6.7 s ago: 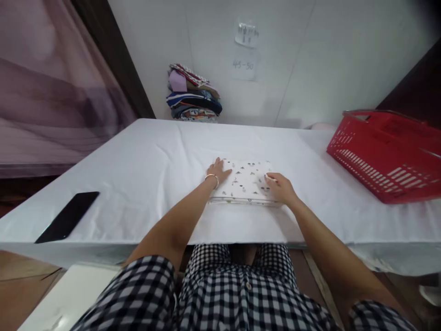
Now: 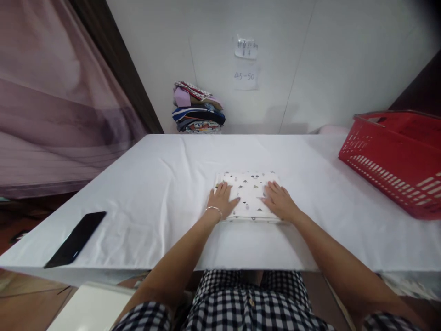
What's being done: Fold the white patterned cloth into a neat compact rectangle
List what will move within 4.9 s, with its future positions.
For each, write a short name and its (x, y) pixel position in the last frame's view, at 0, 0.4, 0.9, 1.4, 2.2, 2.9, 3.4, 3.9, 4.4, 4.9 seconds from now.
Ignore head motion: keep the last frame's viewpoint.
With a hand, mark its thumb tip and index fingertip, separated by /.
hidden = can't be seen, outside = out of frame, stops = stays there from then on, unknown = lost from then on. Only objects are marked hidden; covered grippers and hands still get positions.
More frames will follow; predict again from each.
white patterned cloth: (249, 196) (250, 197) (249, 201) (246, 195) (242, 200) (244, 201) (243, 204) (242, 207) (245, 205) (247, 203)
left hand: (240, 199)/(233, 186) (222, 192)/(216, 184) (220, 193)/(213, 190) (222, 168)/(217, 161) (230, 202)/(229, 194) (216, 181)/(214, 185) (214, 181)/(212, 181) (213, 182)/(209, 176) (212, 182)/(214, 174) (213, 181)/(216, 175)
right hand: (263, 199)/(262, 188) (273, 197)/(272, 188) (275, 192)/(274, 182) (266, 190)/(270, 190) (252, 206)/(249, 194) (253, 194)/(252, 185) (245, 183)/(245, 171) (222, 184)/(222, 174) (242, 182)/(243, 174) (264, 194)/(270, 185)

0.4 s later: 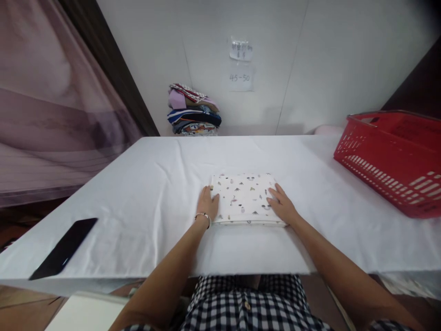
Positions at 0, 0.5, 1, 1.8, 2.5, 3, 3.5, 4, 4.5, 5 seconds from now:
white patterned cloth: (245, 199) (245, 203) (242, 197) (237, 202) (239, 202) (239, 206) (238, 209) (241, 207) (243, 205) (247, 196)
left hand: (217, 194)/(211, 186) (216, 195)/(209, 192) (218, 169)/(212, 163) (225, 204)/(224, 196) (211, 183)/(210, 187) (210, 183)/(208, 183) (208, 184)/(204, 178) (207, 185)/(209, 176) (208, 184)/(211, 177) (217, 180)/(212, 174)
right hand: (268, 198)/(268, 189) (271, 194)/(270, 183) (262, 192)/(266, 191) (247, 208)/(245, 196) (249, 196)/(247, 187) (240, 185)/(240, 173) (217, 186)/(218, 176) (238, 184)/(239, 175) (259, 196)/(265, 186) (267, 191)/(273, 187)

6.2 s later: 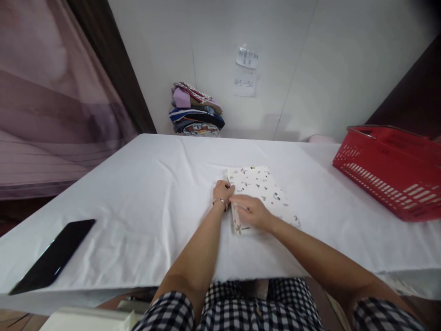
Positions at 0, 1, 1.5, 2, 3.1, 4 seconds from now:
left hand: (232, 186)/(230, 189) (230, 187)/(228, 188) (230, 186)/(226, 178) stops
right hand: (237, 208)/(228, 201) (241, 194)/(236, 186) (282, 206)/(285, 194) (284, 199)/(283, 189) (287, 196)/(289, 189) (270, 182)/(275, 174)

